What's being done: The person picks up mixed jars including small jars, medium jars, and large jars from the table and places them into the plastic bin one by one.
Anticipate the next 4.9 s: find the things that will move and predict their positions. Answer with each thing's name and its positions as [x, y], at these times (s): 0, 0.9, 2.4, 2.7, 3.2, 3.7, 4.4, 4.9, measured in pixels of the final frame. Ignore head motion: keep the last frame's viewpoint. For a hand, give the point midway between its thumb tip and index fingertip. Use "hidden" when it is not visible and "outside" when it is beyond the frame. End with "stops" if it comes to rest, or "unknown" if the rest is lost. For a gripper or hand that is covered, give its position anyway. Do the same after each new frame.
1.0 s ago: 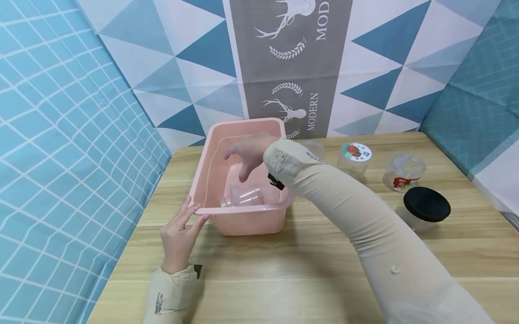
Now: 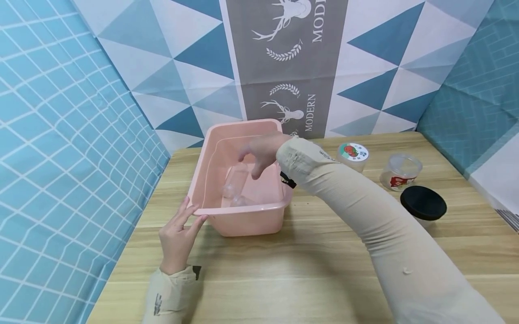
right hand: [242, 169] [297, 157] [328, 161] [329, 168] [332, 177] [342, 188] [369, 193] [386, 197]

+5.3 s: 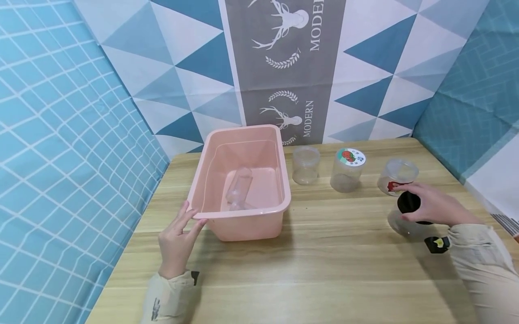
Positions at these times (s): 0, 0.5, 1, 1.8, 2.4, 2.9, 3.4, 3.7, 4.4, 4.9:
large clear jar with black lid: [412, 215] [412, 215] [412, 215] [412, 215] [412, 215] [401, 212] [405, 209] [400, 206] [403, 207] [399, 205]
right hand: [396, 205] [415, 208] [420, 206] [428, 203] [425, 206] [421, 209] [418, 213] [417, 212] [416, 211] [416, 207]

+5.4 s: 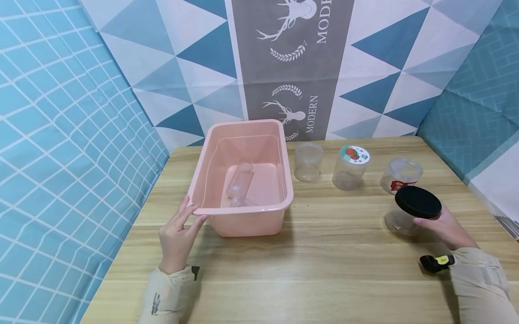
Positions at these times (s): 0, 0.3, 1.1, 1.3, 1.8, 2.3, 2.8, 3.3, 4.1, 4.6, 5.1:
large clear jar with black lid: [412, 211] [411, 210] [414, 208] [415, 208] [414, 208] [415, 204] [416, 202] [415, 202] [413, 200] stops
right hand: [415, 206] [414, 205] [422, 204] [422, 204] [422, 206] [422, 200] [427, 200] [425, 200] [423, 196] [423, 195] [425, 192]

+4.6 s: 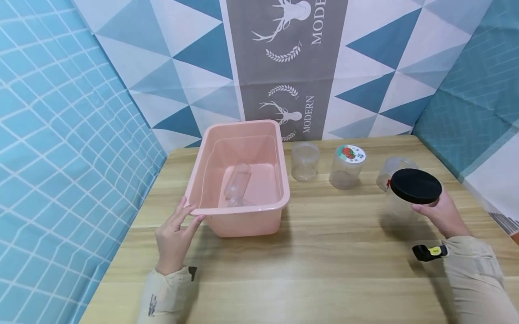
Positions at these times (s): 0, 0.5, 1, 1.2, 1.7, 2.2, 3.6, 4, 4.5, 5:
large clear jar with black lid: [409, 196] [410, 196] [410, 193] [408, 192] [407, 188] [402, 184] [387, 174] [390, 165] [376, 157] [369, 157]
right hand: [419, 194] [420, 190] [420, 191] [419, 190] [415, 185] [406, 180] [391, 170] [389, 162] [377, 153] [371, 153]

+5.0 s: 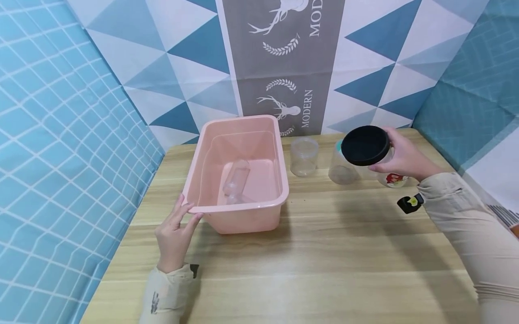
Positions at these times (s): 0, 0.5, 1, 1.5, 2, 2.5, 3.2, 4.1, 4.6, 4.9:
large clear jar with black lid: [368, 152] [366, 151] [362, 149] [353, 150] [345, 148] [342, 147] [327, 145] [308, 144] [294, 141] [288, 142]
right hand: [370, 149] [366, 147] [360, 146] [352, 146] [343, 145] [338, 145] [322, 142] [303, 141] [288, 139] [281, 142]

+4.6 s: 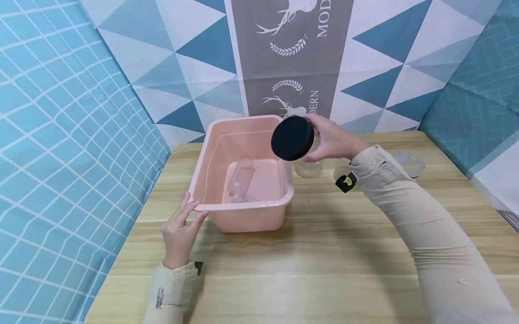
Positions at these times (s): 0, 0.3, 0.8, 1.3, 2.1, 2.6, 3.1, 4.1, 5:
large clear jar with black lid: [301, 141] [295, 142] [282, 139] [269, 149] [252, 156] [249, 163] [245, 166] [244, 173] [245, 174]
right hand: [295, 139] [288, 142] [273, 137] [256, 148] [232, 156] [230, 164] [225, 168] [227, 175] [227, 176]

